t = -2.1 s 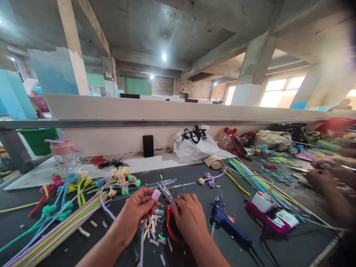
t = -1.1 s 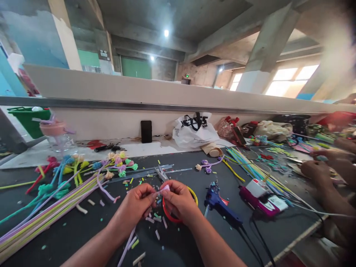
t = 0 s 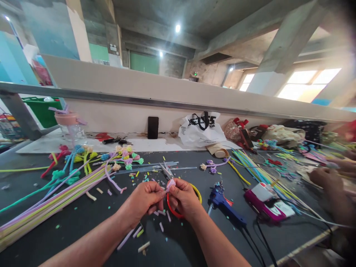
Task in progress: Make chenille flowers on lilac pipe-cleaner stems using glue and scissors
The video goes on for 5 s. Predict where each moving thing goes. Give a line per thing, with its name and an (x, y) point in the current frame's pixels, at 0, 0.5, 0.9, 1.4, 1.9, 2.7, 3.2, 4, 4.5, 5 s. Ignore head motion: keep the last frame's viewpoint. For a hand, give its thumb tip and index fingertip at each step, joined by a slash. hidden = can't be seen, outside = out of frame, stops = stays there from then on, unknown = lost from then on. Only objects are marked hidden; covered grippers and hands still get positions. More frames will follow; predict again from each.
lilac pipe-cleaner flower with stem: (170, 185) (173, 180) (171, 181) (172, 183) (163, 191) (173, 179) (172, 181) (161, 189) (166, 183) (165, 182)
left hand: (169, 190)/(163, 201) (170, 189)/(166, 195) (160, 194)/(161, 200) (165, 186)/(165, 188) (166, 189)/(165, 191) unknown
right hand: (171, 187)/(170, 191) (175, 185)/(169, 177) (170, 181)/(163, 181) (170, 185)/(168, 196) (169, 194)/(159, 203) (175, 181)/(172, 189) (176, 184)/(170, 193) (161, 193)/(160, 201) (167, 189)/(164, 198) (166, 188)/(165, 198)

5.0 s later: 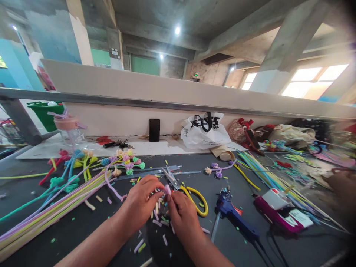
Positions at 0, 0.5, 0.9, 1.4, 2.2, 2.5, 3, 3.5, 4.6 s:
left hand: (161, 192)/(165, 193) (163, 192)/(160, 198) (163, 193)/(163, 199) (162, 194)/(161, 199) (160, 198)/(165, 199) (161, 200)/(166, 202) (165, 196)/(164, 202) (162, 199)/(165, 202) (164, 195)/(165, 201)
right hand: (169, 197)/(168, 209) (167, 199)/(167, 213) (168, 198)/(169, 213) (168, 199)/(169, 212) (169, 200)/(169, 214) (170, 201)/(170, 216) stops

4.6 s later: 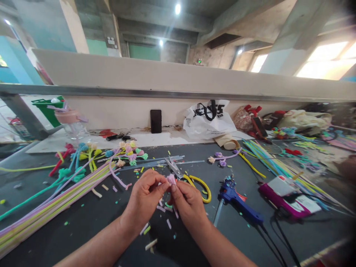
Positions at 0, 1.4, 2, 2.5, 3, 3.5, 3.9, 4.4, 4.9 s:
lilac pipe-cleaner flower with stem: (171, 180) (172, 180) (172, 180) (171, 182) (175, 182) (173, 185) (173, 187) stops
left hand: (167, 183)/(167, 189) (165, 185)/(168, 186) (166, 181)/(167, 189) (168, 185)/(167, 194) (166, 184)/(170, 186) (169, 187)/(167, 192) (169, 188)/(170, 198) (166, 184)/(168, 191) (168, 188)/(170, 192)
right hand: (173, 187)/(172, 204) (174, 186)/(170, 196) (173, 186)/(169, 196) (173, 187)/(170, 197) (179, 186)/(176, 199) (177, 189)/(174, 201) (177, 191)/(174, 203) (180, 188)/(177, 202) (179, 191)/(178, 205)

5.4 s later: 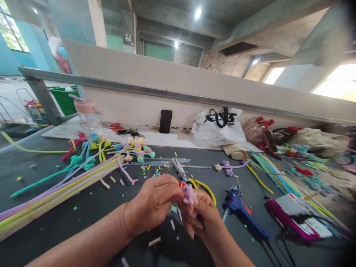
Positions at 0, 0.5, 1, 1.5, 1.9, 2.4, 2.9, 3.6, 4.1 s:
lilac pipe-cleaner flower with stem: (189, 196) (187, 183) (184, 186) (179, 181) (178, 181) (178, 181) (178, 182) stops
left hand: (178, 196)/(184, 201) (180, 185)/(185, 195) (184, 189)/(191, 184) (182, 188)/(187, 182) (182, 186)/(186, 184) (177, 186)/(176, 201) (178, 187)/(177, 202) (178, 187)/(176, 202) (180, 189)/(178, 204)
right hand: (194, 198)/(191, 212) (190, 188)/(182, 195) (182, 194)/(177, 202) (179, 191)/(174, 198) (176, 191)/(172, 199) (191, 188)/(185, 180) (189, 188)/(186, 187) (187, 188)/(185, 192) (189, 187)/(188, 192)

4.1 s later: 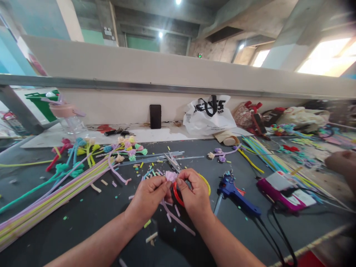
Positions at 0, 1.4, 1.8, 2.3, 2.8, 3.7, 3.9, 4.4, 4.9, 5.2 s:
left hand: (171, 182)/(171, 197) (170, 181)/(168, 195) (172, 183)/(170, 196) (172, 183)/(168, 196) (171, 185)/(167, 197) (167, 182)/(164, 193) stops
right hand: (180, 179)/(179, 184) (175, 180)/(175, 183) (176, 180)/(176, 184) (176, 180)/(177, 186) (174, 182)/(177, 188) (173, 181)/(172, 183) (175, 180)/(175, 181) (173, 180)/(173, 182) (173, 182)/(172, 185) (175, 179)/(174, 180)

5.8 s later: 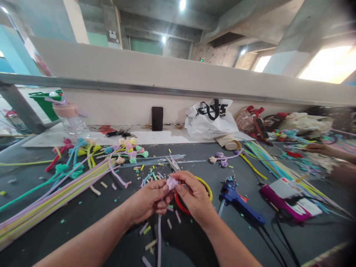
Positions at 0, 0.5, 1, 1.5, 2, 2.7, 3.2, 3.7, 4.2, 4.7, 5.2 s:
left hand: (170, 186)/(170, 195) (172, 187)/(171, 196) (171, 185)/(169, 197) (168, 183)/(166, 193) (168, 185)/(165, 196) (169, 184)/(167, 196) (166, 182)/(164, 191) (169, 185)/(167, 195) (170, 187)/(167, 198) (167, 189)/(164, 198) (168, 192)/(164, 200)
right hand: (176, 185)/(170, 179) (176, 184)/(171, 180) (177, 184)/(172, 179) (178, 183)/(175, 182) (176, 183)/(176, 187) (183, 182)/(179, 182) (179, 186)/(172, 178) (178, 185)/(176, 188) (177, 186)/(173, 189) (183, 184)/(179, 183) (178, 188)/(176, 191)

